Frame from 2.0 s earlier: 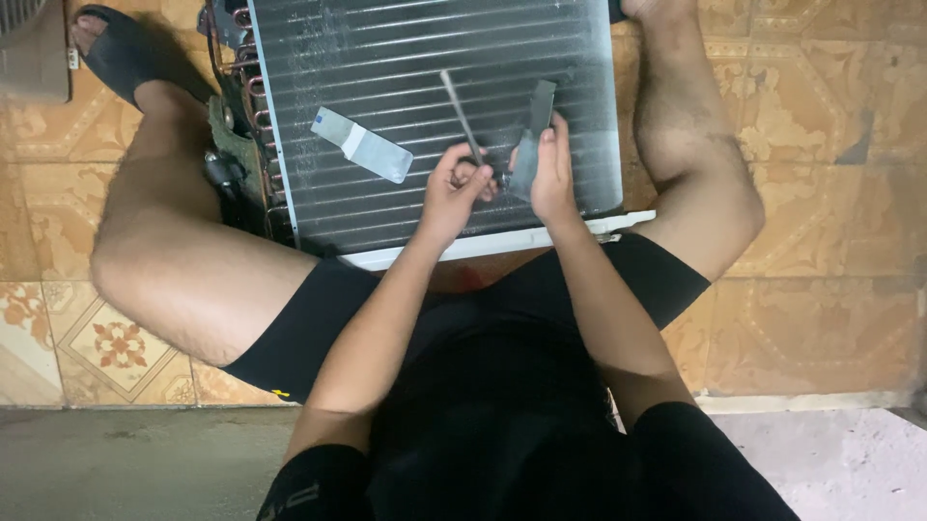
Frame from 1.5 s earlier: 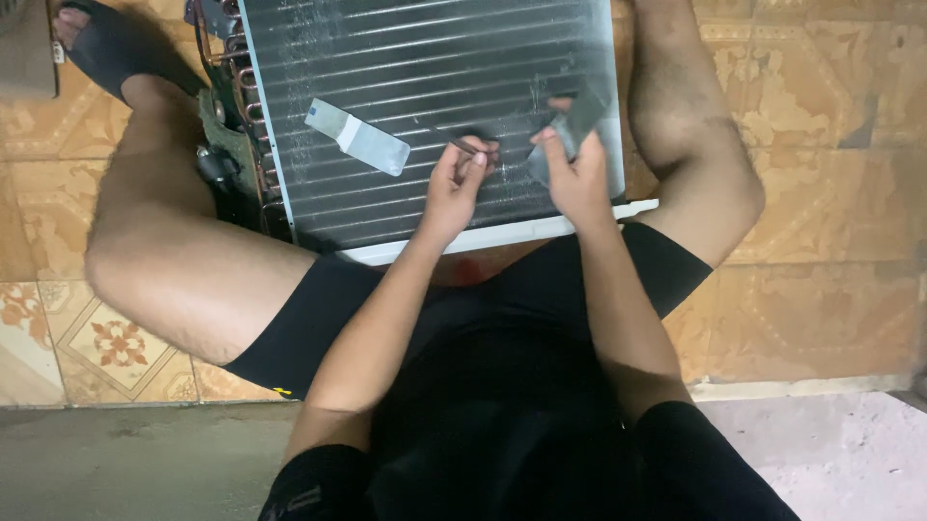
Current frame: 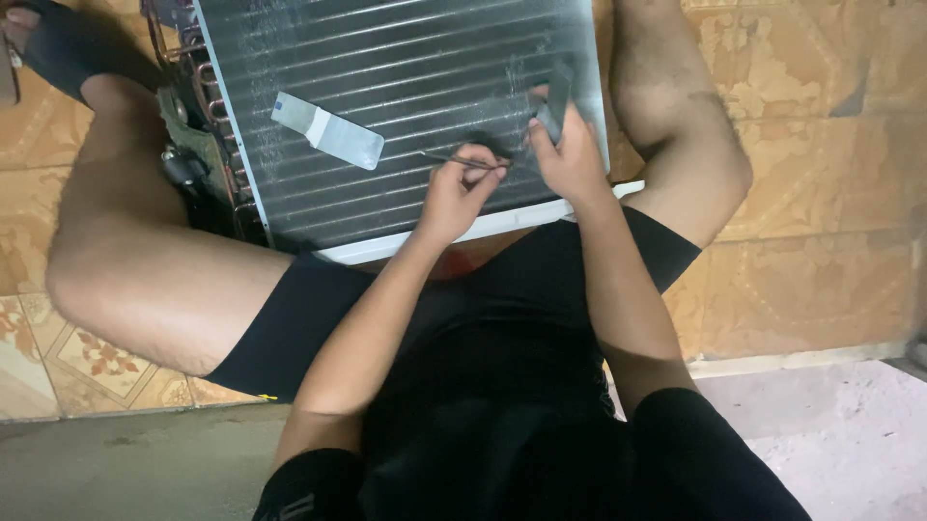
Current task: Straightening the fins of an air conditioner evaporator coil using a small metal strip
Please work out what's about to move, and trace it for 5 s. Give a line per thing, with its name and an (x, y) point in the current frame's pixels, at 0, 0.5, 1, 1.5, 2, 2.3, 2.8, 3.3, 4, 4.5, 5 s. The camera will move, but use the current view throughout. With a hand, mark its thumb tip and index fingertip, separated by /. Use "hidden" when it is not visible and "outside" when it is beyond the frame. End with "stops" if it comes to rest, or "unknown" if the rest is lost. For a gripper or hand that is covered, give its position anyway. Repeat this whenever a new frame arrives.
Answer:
thin metal tweezers: (463, 161) (466, 140) (472, 145) (477, 148) (477, 148) (474, 148) (475, 142) (450, 129) (467, 133) (467, 89) (441, 60)
bent flat metal strip: (553, 110) (556, 109) (552, 104) (552, 103) (553, 103) (550, 102) (542, 103) (573, 105) (579, 96) (597, 63) (566, 52)
left hand: (498, 174)/(493, 165) (504, 162)/(498, 151) (505, 162)/(502, 154) (509, 163)/(505, 159) (510, 164)/(508, 156) (506, 166)/(505, 156) (507, 160)/(505, 156) (495, 148)/(489, 138) (501, 151)/(504, 135) (479, 89)/(496, 83) (471, 64)/(480, 44)
right hand: (538, 127)/(533, 94) (544, 127)/(538, 92) (539, 126)/(532, 94) (538, 126)/(534, 96) (537, 128)/(532, 98) (537, 127)/(531, 99) (524, 127)/(520, 106) (554, 115)/(554, 87) (556, 111)/(561, 78) (568, 77)/(580, 41) (539, 66)/(540, 42)

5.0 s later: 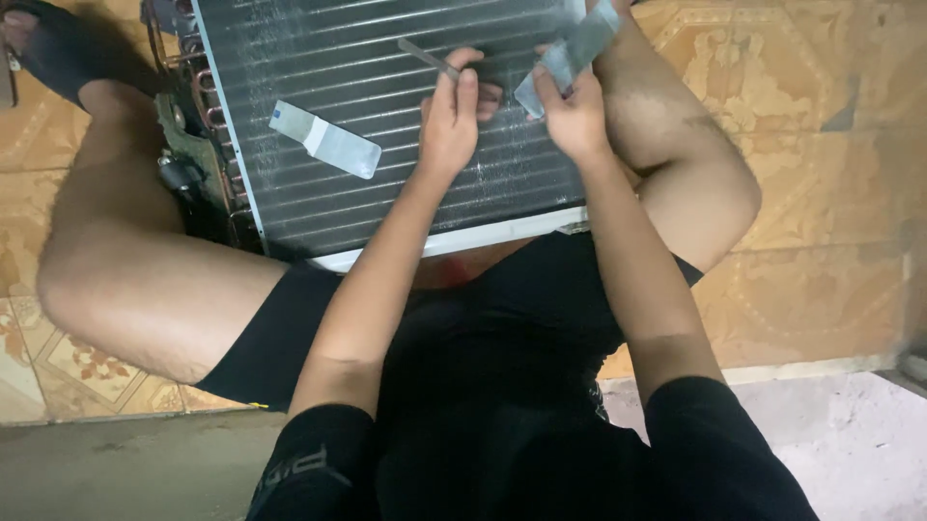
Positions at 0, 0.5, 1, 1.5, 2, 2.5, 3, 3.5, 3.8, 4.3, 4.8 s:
thin metal tweezers: (440, 67) (460, 81) (456, 85) stops
bent flat metal strip: (565, 61) (556, 54) (550, 55) (519, 57) (523, 60) (539, 50) (539, 52) (536, 51) stops
left hand: (471, 72)/(480, 52) (489, 91)/(470, 68) (485, 96)/(467, 71) (487, 99)/(471, 73) (489, 101)/(473, 75) (489, 99)/(477, 80) stops
right hand: (539, 74)/(539, 50) (540, 84)/(553, 53) (536, 87)/(563, 50) (535, 92)/(541, 54) (533, 96)/(540, 59) (535, 84)/(552, 56) (535, 86)/(547, 64) stops

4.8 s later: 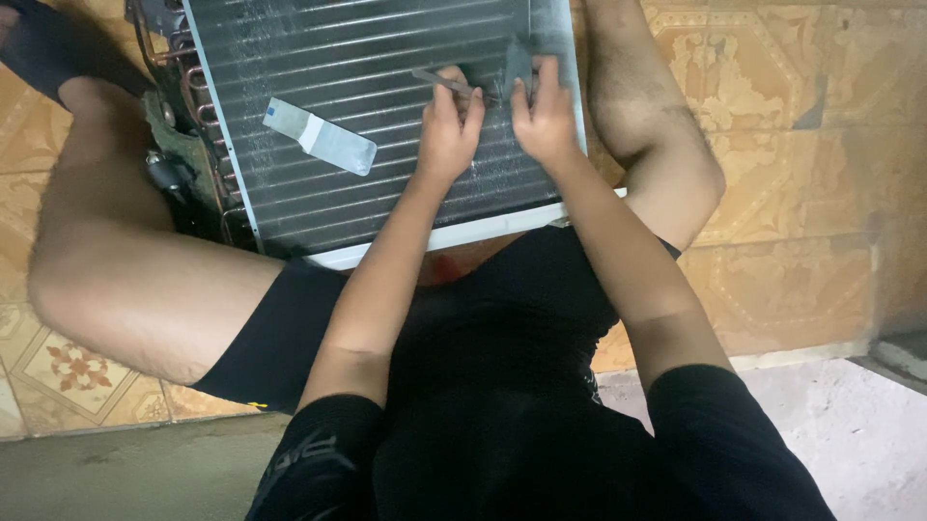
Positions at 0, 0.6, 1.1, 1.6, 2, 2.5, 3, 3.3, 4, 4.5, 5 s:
thin metal tweezers: (452, 84) (453, 85) (431, 81) (446, 83) (447, 82) (456, 98) stops
bent flat metal strip: (517, 49) (516, 51) (523, 48) (517, 47) (517, 48) (527, 50) (541, 54) (535, 50) (530, 53) (554, 51) (552, 49)
left hand: (476, 97)/(466, 78) (477, 98)/(466, 79) (464, 87)/(449, 77) (472, 93)/(463, 80) (474, 95)/(464, 79) (486, 102)/(484, 99) (489, 107)/(488, 98) (483, 105)/(488, 93) (487, 102)/(489, 95) (486, 102)/(489, 94) (491, 108)/(491, 103)
right hand: (520, 85)/(528, 65) (517, 87)/(524, 66) (523, 83)/(531, 65) (520, 83)/(528, 65) (520, 84)/(527, 63) (521, 90)/(527, 60) (526, 87)/(529, 79) (522, 78)/(521, 52) (521, 80)/(520, 67) (535, 74)/(532, 69) (536, 76)/(533, 74)

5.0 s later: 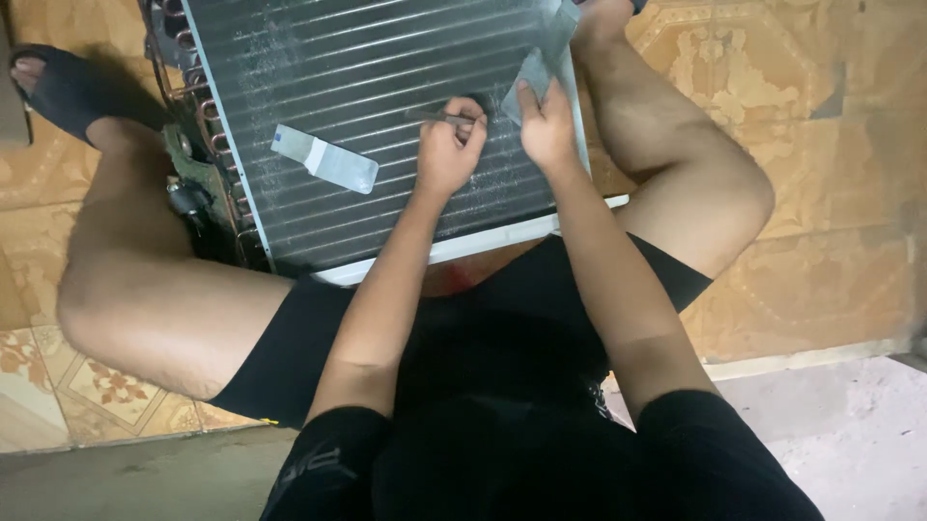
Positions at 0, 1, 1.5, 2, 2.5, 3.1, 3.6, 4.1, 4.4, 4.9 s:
thin metal tweezers: (445, 117) (447, 115) (445, 111) (428, 99) (446, 108) (451, 106) (450, 106) (448, 101) stops
bent flat metal strip: (540, 61) (532, 63) (586, 40) (571, 41) (523, 60) (521, 59) (523, 57) (502, 70) (513, 62) (513, 65)
left hand: (479, 124)/(479, 119) (482, 125)/(479, 118) (478, 120)/(476, 113) (472, 97)/(469, 89) (477, 105)/(475, 98) stops
right hand: (525, 88)/(523, 85) (519, 86)/(513, 86) (567, 58)/(558, 58) (553, 66)/(553, 49) (510, 86)/(515, 77) (509, 87)/(512, 80) (512, 84)/(513, 75) (498, 89)/(516, 77) (504, 87)/(522, 76) (507, 89)/(524, 74)

